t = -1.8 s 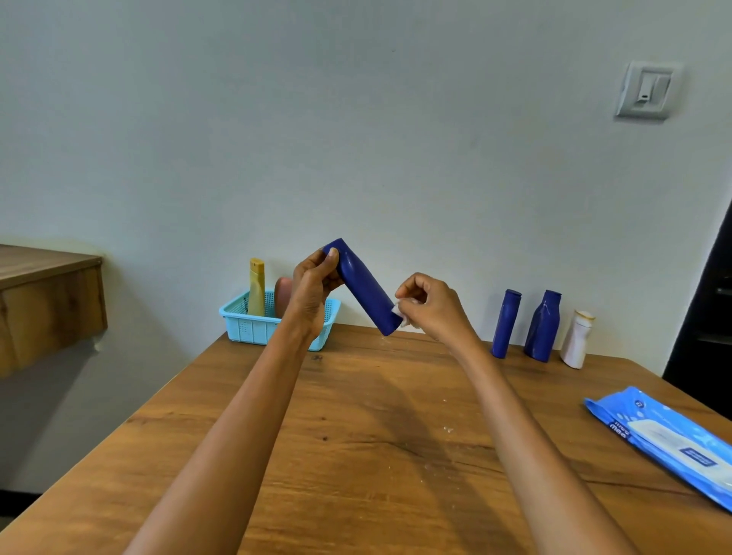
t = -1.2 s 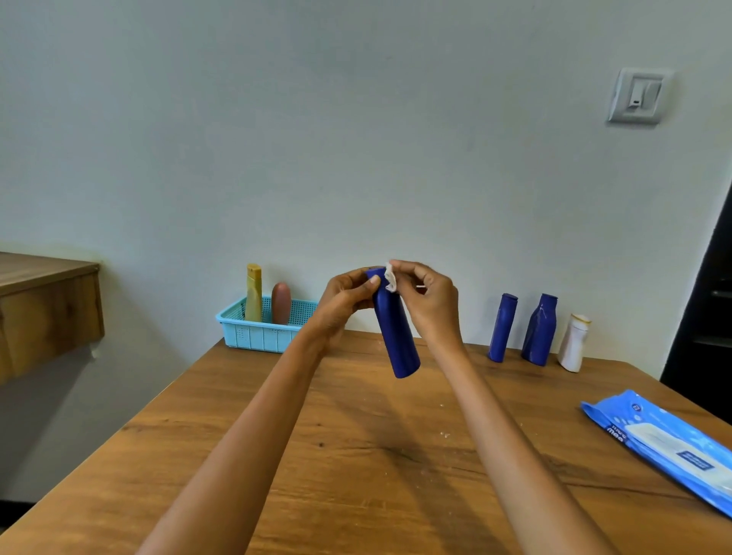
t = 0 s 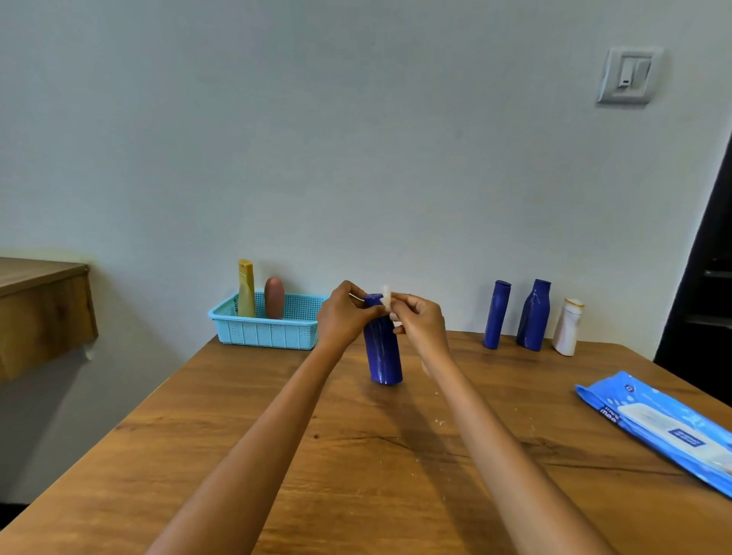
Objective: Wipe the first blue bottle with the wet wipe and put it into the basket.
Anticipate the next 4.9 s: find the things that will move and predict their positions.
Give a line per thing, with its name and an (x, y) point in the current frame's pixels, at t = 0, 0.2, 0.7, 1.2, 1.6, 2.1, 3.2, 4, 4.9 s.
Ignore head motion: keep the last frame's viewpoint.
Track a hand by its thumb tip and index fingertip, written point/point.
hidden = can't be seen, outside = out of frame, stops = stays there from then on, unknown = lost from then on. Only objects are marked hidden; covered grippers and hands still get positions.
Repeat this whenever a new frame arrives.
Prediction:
dark blue plastic bottle: (381, 340) (372, 343) (374, 348) (373, 344) (374, 342) (374, 344) (371, 343) (404, 353) (402, 339)
crumpled white wet wipe: (388, 301) (393, 330) (386, 314) (381, 304) (385, 319) (374, 312) (389, 350) (387, 354) (420, 314)
left hand: (387, 304)/(364, 297) (387, 300)/(361, 291) (374, 299)/(370, 299) (376, 296)/(371, 293) (370, 287)/(367, 296) (369, 290)/(362, 294) (359, 294)/(359, 289) (357, 341)/(355, 322) (388, 310)/(389, 299)
right hand: (391, 297)/(384, 296) (391, 326)/(389, 338) (388, 313)/(380, 308) (383, 293)/(377, 289) (389, 311)/(385, 307) (377, 296)/(380, 296) (387, 338)/(383, 331) (392, 345)/(390, 347) (424, 301)/(426, 294)

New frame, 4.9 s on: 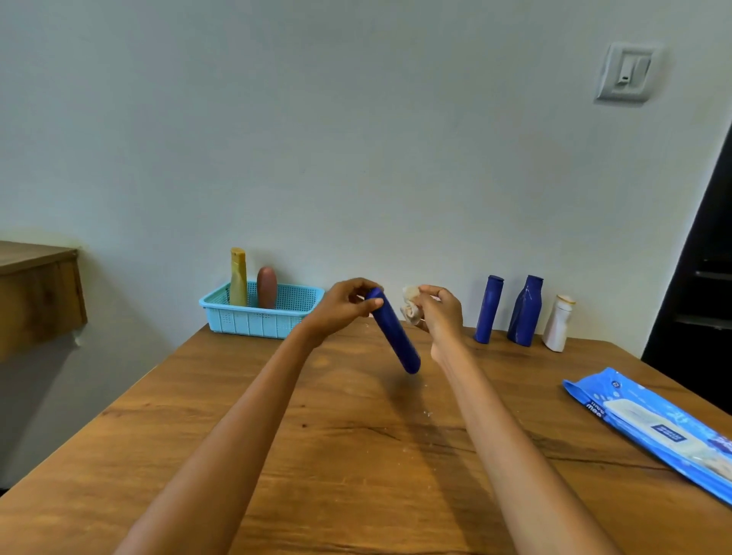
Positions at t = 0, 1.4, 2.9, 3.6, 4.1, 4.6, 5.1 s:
dark blue plastic bottle: (393, 331) (365, 293) (387, 290) (356, 287) (378, 303) (374, 307) (373, 308)
crumpled white wet wipe: (412, 307) (378, 295) (393, 319) (394, 309) (390, 299) (387, 287) (383, 287)
left hand: (380, 301)/(381, 290) (354, 251)/(347, 250) (387, 280)/(385, 257) (350, 265)/(344, 248) (365, 272)/(373, 250) (372, 275)/(373, 252) (371, 273)/(367, 257)
right hand: (416, 293)/(418, 287) (378, 285)/(372, 280) (402, 315)/(387, 315) (401, 286)/(395, 294) (397, 312)/(387, 321) (394, 273)/(377, 274) (388, 278)/(373, 277)

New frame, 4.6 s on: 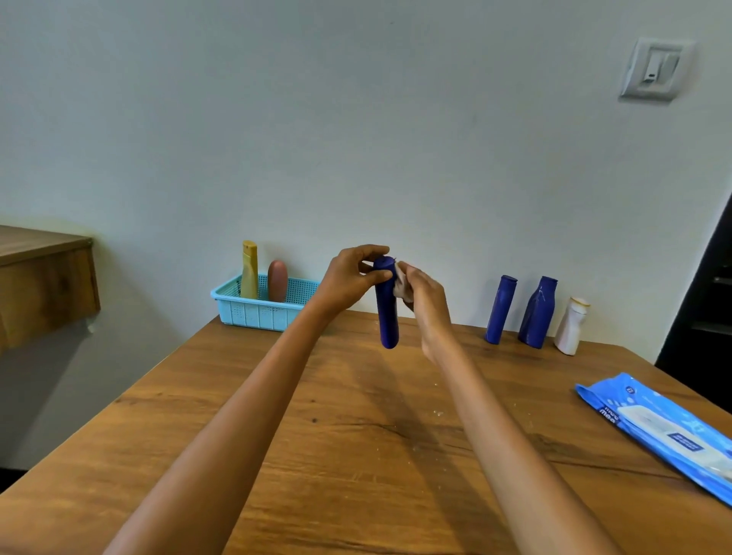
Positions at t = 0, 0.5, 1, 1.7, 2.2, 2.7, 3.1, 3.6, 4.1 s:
dark blue plastic bottle: (387, 303) (386, 304) (380, 295) (359, 293) (361, 327) (370, 330) stops
crumpled white wet wipe: (400, 284) (397, 284) (397, 307) (385, 326) (383, 308) (382, 291) (388, 318) (388, 333) (391, 293)
left hand: (385, 271)/(387, 248) (385, 269)/(381, 252) (371, 259)/(364, 244) (356, 253)/(345, 248) (378, 281)/(361, 272) (370, 289)/(373, 273) (376, 291)/(370, 282) (368, 291)/(360, 266) (374, 292)/(371, 282)
right hand: (408, 269)/(391, 270) (402, 274)/(387, 272) (401, 300)/(388, 307) (380, 316)/(380, 319) (379, 299)/(375, 299) (391, 283)/(374, 283) (394, 320)/(382, 325) (389, 330)/(386, 334) (398, 302)/(389, 289)

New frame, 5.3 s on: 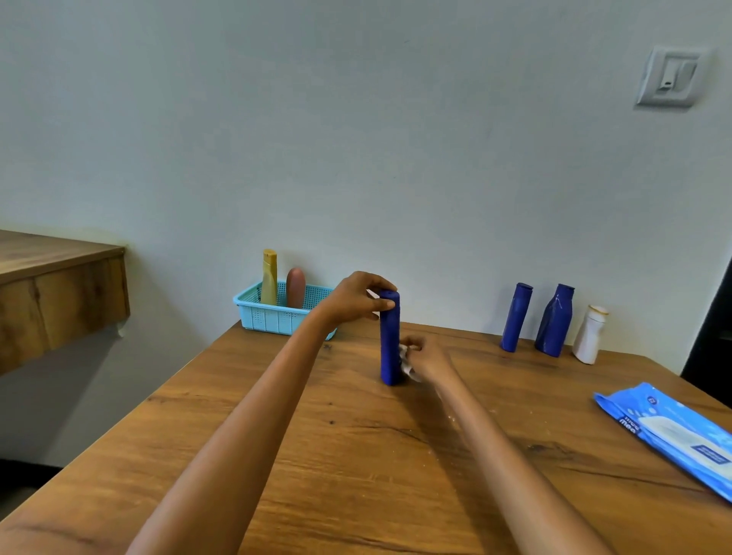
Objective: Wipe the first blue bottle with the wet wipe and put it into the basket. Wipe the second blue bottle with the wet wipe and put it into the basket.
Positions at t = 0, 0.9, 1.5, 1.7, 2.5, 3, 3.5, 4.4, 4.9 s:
dark blue plastic bottle: (390, 338) (379, 296) (346, 282) (324, 251) (319, 288) stops
dark blue plastic bottle: (517, 317) (517, 317) (517, 317) (517, 317) (517, 317) (517, 317) (517, 317) (514, 317) (467, 321)
crumpled white wet wipe: (406, 362) (403, 351) (396, 307) (357, 278) (345, 269) (355, 271) (429, 295) (550, 270) (498, 274)
left hand: (388, 304)/(392, 289) (360, 257)/(356, 260) (343, 244)/(336, 241) (322, 215)/(316, 212) (329, 261)/(319, 256) (342, 249)/(333, 236) (423, 289)/(426, 290) (526, 295)/(516, 282) (465, 287)/(461, 272)
right hand: (403, 354)/(400, 341) (413, 342)/(404, 338) (406, 306)/(392, 302) (363, 270)/(356, 276) (344, 268)/(349, 266) (358, 267)/(359, 262) (432, 290)/(431, 283) (548, 269)/(554, 258) (501, 274)/(506, 263)

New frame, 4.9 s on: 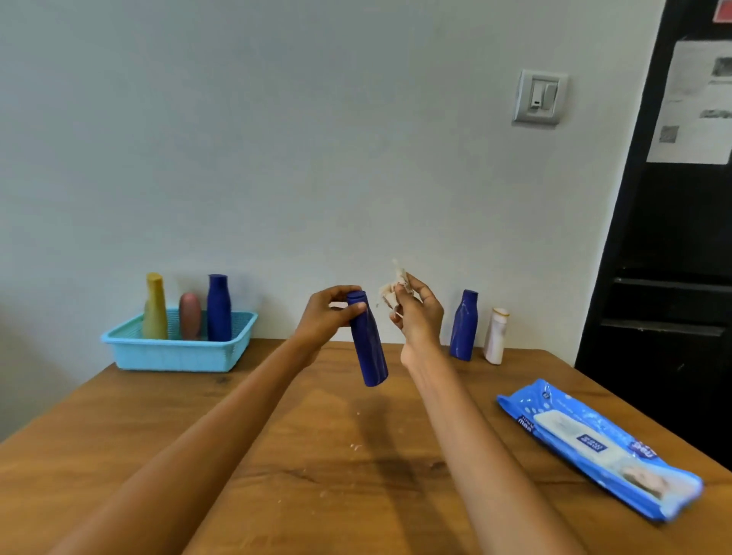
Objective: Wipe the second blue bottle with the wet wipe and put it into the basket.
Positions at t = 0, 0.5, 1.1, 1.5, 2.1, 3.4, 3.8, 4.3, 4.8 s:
dark blue plastic bottle: (367, 339) (308, 329) (295, 314) (290, 311) (287, 316) (286, 316) (264, 310) (261, 311) (277, 314)
crumpled white wet wipe: (395, 287) (319, 281) (303, 290) (293, 296) (298, 301) (294, 304) (298, 333) (270, 323) (303, 324)
left hand: (364, 303)/(360, 287) (303, 283)/(303, 268) (281, 267)/(282, 257) (275, 267)/(276, 255) (268, 267)/(271, 260) (267, 270)/(267, 265) (241, 269)/(235, 264) (239, 271)/(233, 270) (252, 277)/(248, 272)
right hand: (397, 287)/(401, 276) (329, 273)/(325, 262) (305, 277)/(302, 272) (289, 280)/(294, 282) (298, 288)/(295, 282) (296, 293)/(294, 288) (288, 320)/(290, 321) (263, 319)/(270, 323) (305, 310)/(303, 310)

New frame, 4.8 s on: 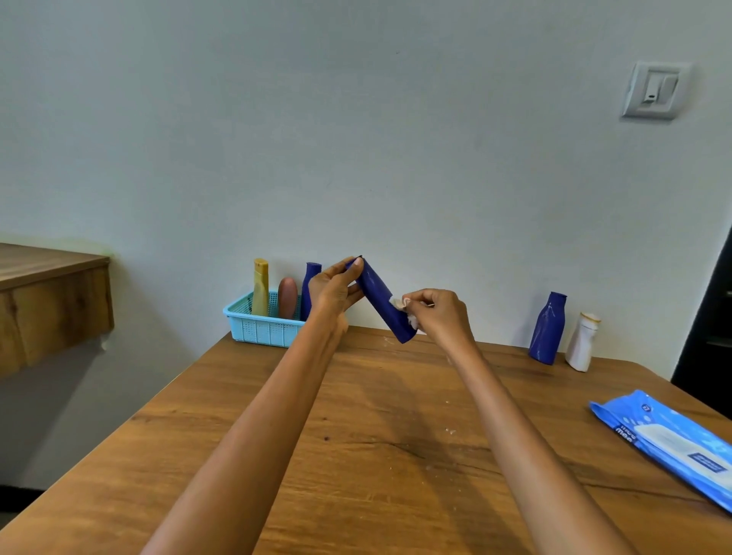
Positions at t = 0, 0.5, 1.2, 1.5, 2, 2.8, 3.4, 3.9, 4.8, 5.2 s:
dark blue plastic bottle: (383, 300) (403, 331) (375, 312) (397, 325) (395, 315) (393, 347) (397, 347) stops
crumpled white wet wipe: (405, 311) (390, 292) (411, 312) (399, 291) (426, 339) (406, 312) (418, 313) (409, 304) (420, 327) (427, 324)
left hand: (362, 265)/(356, 261) (391, 286)/(391, 284) (359, 274)/(351, 271) (387, 284)/(387, 278) (378, 276)/(378, 269) (402, 310)/(389, 298) (403, 316)/(398, 293) (412, 315)/(401, 288) (401, 318)/(393, 292) (409, 317)/(393, 286)
right hand: (409, 298)/(405, 298) (398, 282)/(395, 278) (411, 305)/(406, 305) (400, 278)/(391, 276) (420, 325)/(423, 334) (412, 304)/(399, 302) (421, 302)/(412, 295) (406, 306)/(396, 296) (416, 298)/(409, 302) (411, 300)/(416, 301)

